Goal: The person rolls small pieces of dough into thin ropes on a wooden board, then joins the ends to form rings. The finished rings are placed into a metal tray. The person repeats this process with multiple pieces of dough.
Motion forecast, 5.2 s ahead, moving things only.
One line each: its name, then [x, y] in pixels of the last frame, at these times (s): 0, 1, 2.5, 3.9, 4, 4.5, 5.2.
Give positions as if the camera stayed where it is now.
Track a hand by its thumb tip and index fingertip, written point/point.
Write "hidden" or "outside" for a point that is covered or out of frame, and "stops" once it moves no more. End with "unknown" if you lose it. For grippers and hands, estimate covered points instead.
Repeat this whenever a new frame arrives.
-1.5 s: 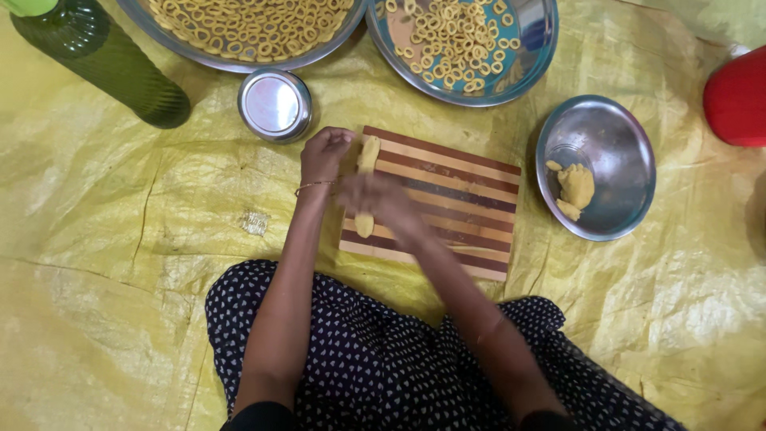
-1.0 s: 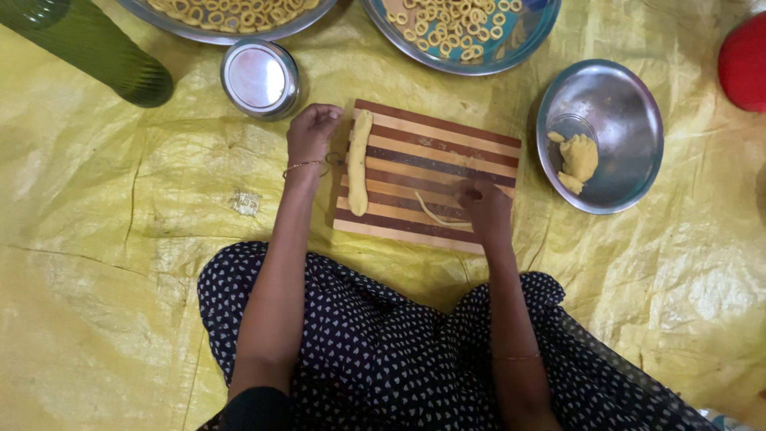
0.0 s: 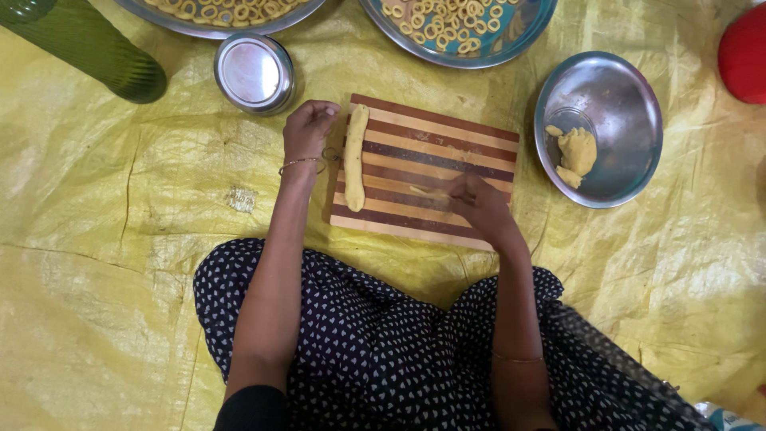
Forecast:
thin dough rope: [438, 195] [444, 188] [436, 205] [444, 186] [448, 179] [437, 220] [440, 207]
right hand: [445, 202]/[448, 189] [489, 189]/[492, 185] [405, 169]/[434, 141] [428, 119]/[458, 96] [440, 106]/[472, 86] [415, 188]/[443, 163] [410, 151]/[438, 126]

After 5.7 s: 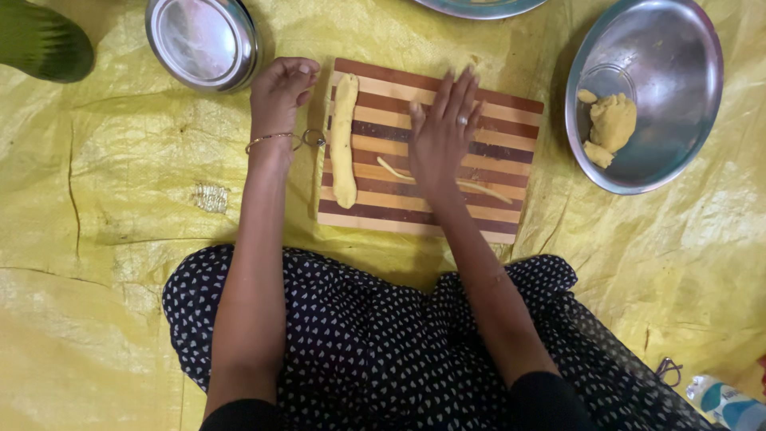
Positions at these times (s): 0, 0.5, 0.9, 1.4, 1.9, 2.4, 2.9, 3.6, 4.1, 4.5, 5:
thin dough rope: [444, 182] [440, 193] [438, 179] [440, 186] [431, 182] [439, 178] [449, 158] [435, 166] [445, 155] [447, 156] [436, 159]
left hand: [307, 66]/[313, 68] [309, 65]/[313, 68] [309, 66]/[315, 68] [309, 67]/[315, 72] [312, 69]/[316, 73] [411, 139]/[416, 139] [419, 166]/[424, 167] [421, 154]/[423, 147] [420, 162]/[424, 156] [420, 163]/[426, 157] [410, 147]/[413, 144]
right hand: [416, 98]/[455, 67] [362, 128]/[397, 93] [361, 107]/[398, 66] [356, 123]/[391, 78] [417, 111]/[437, 85] [421, 175]/[416, 170] [461, 163]/[458, 154] [438, 169]/[453, 147] [432, 166]/[444, 143] [435, 164]/[446, 145] [428, 161]/[438, 142]

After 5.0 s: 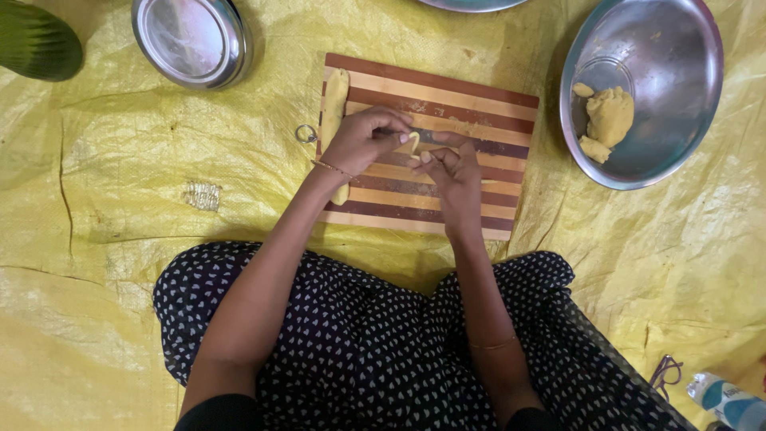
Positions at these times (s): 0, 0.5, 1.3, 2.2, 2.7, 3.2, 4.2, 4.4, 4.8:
thin dough rope: [433, 152] [437, 151] [436, 176] stops
small dough ring: hidden [422, 150] [389, 110] [390, 106] [387, 94] [389, 92] [390, 106] [393, 118] [394, 253]
left hand: [407, 141]/[410, 138] [416, 158]/[419, 153] [392, 112]/[396, 108] [395, 95]/[405, 96] [383, 83]/[392, 96] [392, 100]/[394, 92] [396, 103]/[382, 91] [402, 116]/[406, 103] [423, 257]/[408, 255]
right hand: [425, 155]/[434, 135] [428, 152]/[438, 134] [400, 172]/[391, 151] [495, 122]/[502, 117] stops

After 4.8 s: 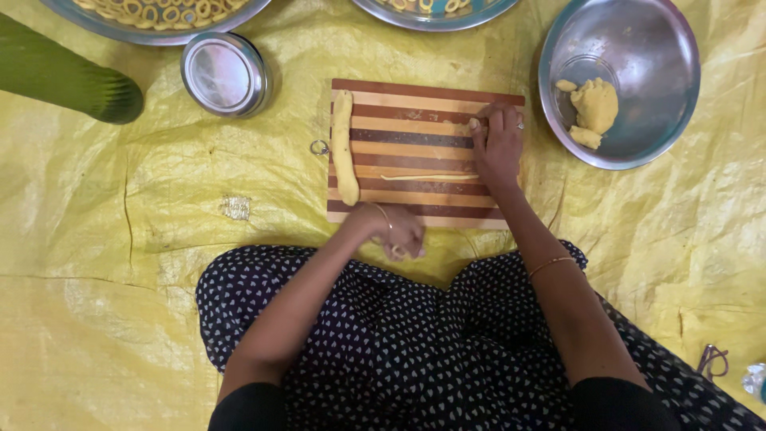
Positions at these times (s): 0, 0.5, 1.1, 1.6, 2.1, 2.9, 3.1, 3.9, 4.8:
thin dough rope: [431, 177] [431, 177] [442, 176] [432, 175] [432, 160] [415, 159] [419, 160] [431, 169] [425, 175]
left hand: [425, 250]/[413, 253] [379, 107]/[373, 80] [402, 185]/[403, 179] [386, 175]/[389, 164] [411, 166]/[411, 158] [406, 153]/[413, 142] [406, 155]/[412, 143] [403, 170]/[403, 164] [399, 179]/[399, 170]
right hand: [475, 122]/[481, 116] [475, 122]/[481, 116] [478, 131]/[479, 123] [457, 180]/[459, 169] [445, 165]/[449, 155] [410, 182]/[410, 175] [423, 174]/[419, 171] [447, 175]/[447, 165] [439, 183]/[438, 166]

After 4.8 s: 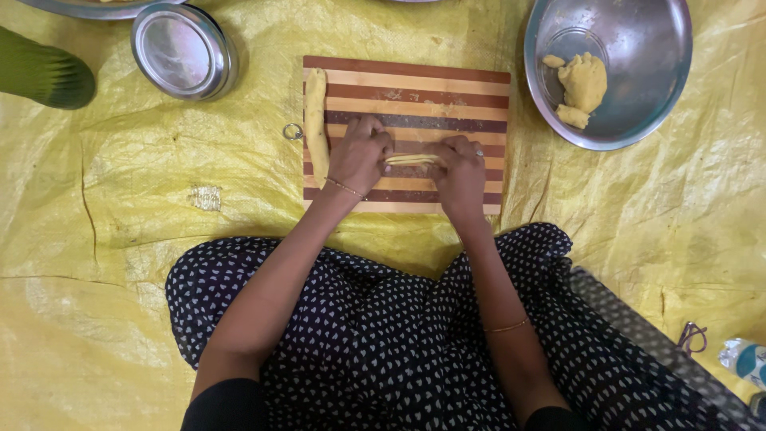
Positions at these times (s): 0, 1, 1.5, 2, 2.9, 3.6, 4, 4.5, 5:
thin dough rope: [413, 159] [412, 160] [413, 168] [412, 160] [411, 146] [404, 176] [409, 137] [400, 184] [406, 145]
left hand: [386, 164]/[386, 155] [358, 113]/[355, 115] [294, 70]/[292, 62] [295, 73]/[291, 64] [299, 73]/[297, 66] stops
right hand: [428, 169]/[427, 151] [426, 149]/[432, 136] [381, 105]/[412, 65] [373, 105]/[405, 66] [387, 65]/[421, 23] [393, 144]/[422, 110] [397, 53]/[431, 16] [375, 158]/[400, 122] [369, 68]/[398, 31]

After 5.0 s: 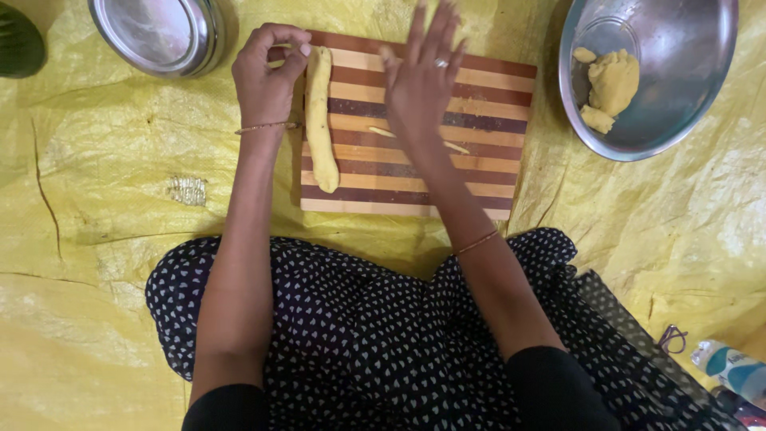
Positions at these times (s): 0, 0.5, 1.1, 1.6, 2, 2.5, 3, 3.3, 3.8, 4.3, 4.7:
thin dough rope: [418, 139] [411, 182] [414, 158] [425, 130] [412, 156] [416, 130] [422, 145] [419, 160] [426, 149] [422, 127] [418, 151]
right hand: [385, 48]/[422, 6] [355, 144]/[382, 103] [343, 99]/[374, 55] [363, 35]/outside [409, 120]/[438, 77] [423, 62]/[457, 22] [463, 97]/[497, 61] [460, 126]/[492, 91] [482, 129]/[513, 98] [472, 65]/[506, 27] [403, 86]/[440, 41]

